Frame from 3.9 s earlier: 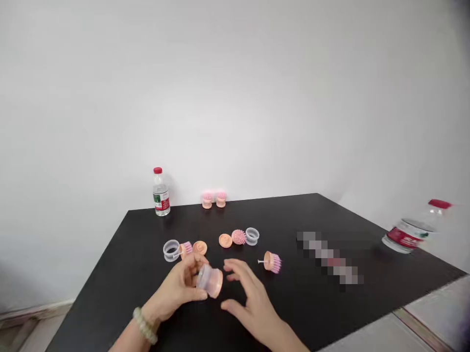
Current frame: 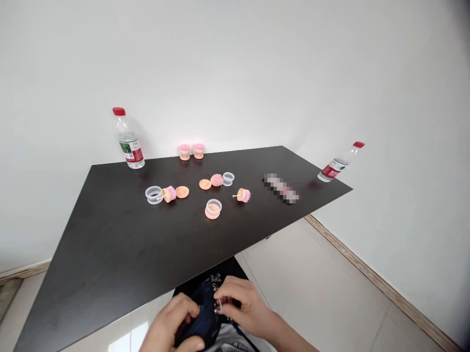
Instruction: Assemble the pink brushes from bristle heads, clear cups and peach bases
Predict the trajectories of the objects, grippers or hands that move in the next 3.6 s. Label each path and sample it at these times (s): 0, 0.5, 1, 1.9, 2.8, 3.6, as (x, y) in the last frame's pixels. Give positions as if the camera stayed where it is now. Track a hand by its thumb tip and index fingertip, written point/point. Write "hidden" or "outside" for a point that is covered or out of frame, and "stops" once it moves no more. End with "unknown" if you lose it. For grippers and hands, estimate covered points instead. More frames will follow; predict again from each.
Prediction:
navy zip pouch: (205, 315) (223, 308) (244, 299) (241, 315) (236, 310) (248, 315)
right hand: (217, 305)/(213, 308) (240, 282)/(240, 292) (244, 343)/(236, 349) (241, 301)/(245, 306) (262, 261)/(263, 275) (274, 258)/(277, 271)

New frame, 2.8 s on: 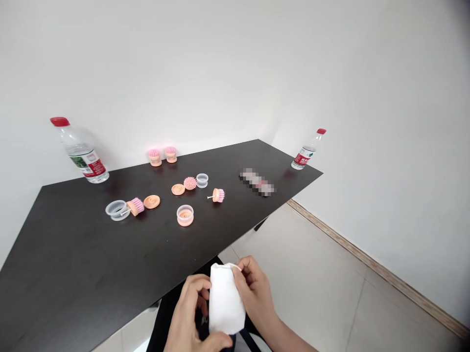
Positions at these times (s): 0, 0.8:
navy zip pouch: (207, 325) (219, 328)
left hand: (229, 328)/(215, 292) (208, 279)/(206, 263)
right hand: (233, 264)/(237, 278) (245, 259)/(250, 270)

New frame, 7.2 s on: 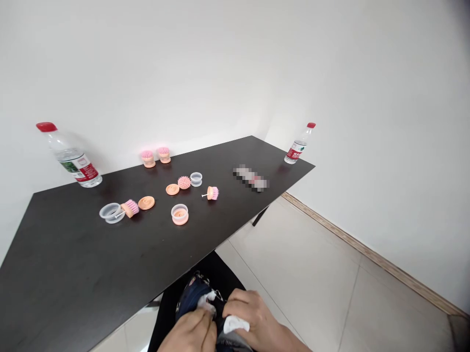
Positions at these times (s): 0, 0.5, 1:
navy zip pouch: (197, 299) (196, 310) hidden
white tissue: (236, 324) (253, 291) (234, 287)
right hand: (226, 319)/(222, 322) (246, 265)/(247, 286) (237, 268)/(226, 268)

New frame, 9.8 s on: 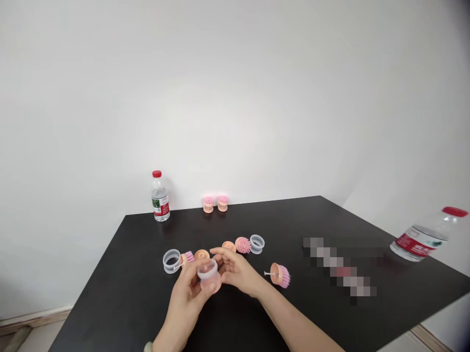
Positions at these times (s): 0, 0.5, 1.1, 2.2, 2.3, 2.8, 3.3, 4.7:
clear plastic cup: (209, 273) (203, 277) (202, 282) (212, 289) (213, 291) (217, 292) (232, 275) (239, 275)
peach round base: (211, 285) (215, 277) (215, 282) (249, 280) (250, 283) (255, 281) stops
left hand: (213, 280)/(212, 263) (208, 277)/(202, 269) (209, 277)/(206, 275) (218, 291)/(215, 276) (219, 293)/(218, 279) (219, 299)/(220, 277) (230, 284)/(235, 266) unknown
right hand: (212, 284)/(207, 254) (211, 290)/(204, 264) (204, 305)/(204, 269) (248, 295)/(247, 276) (251, 301)/(253, 288) (270, 285)/(266, 268) (275, 282)/(270, 261) (226, 210)/(222, 202)

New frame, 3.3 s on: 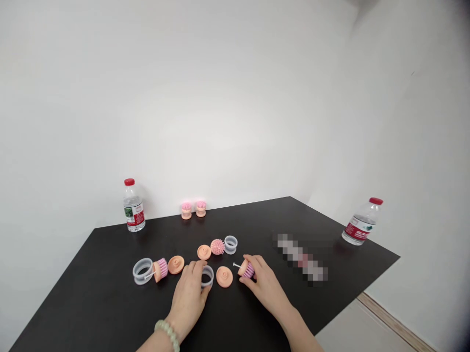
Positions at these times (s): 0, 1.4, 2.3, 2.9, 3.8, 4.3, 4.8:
assembled pink brush: (201, 208) (201, 208) (189, 211) (161, 290) (157, 293) (161, 295) (162, 295)
right hand: (245, 277)/(242, 258) (200, 214)/(197, 206) (186, 216)/(191, 202) (150, 314)/(156, 272) (154, 320)/(158, 267) (153, 320)/(158, 269) (153, 319)/(158, 272)

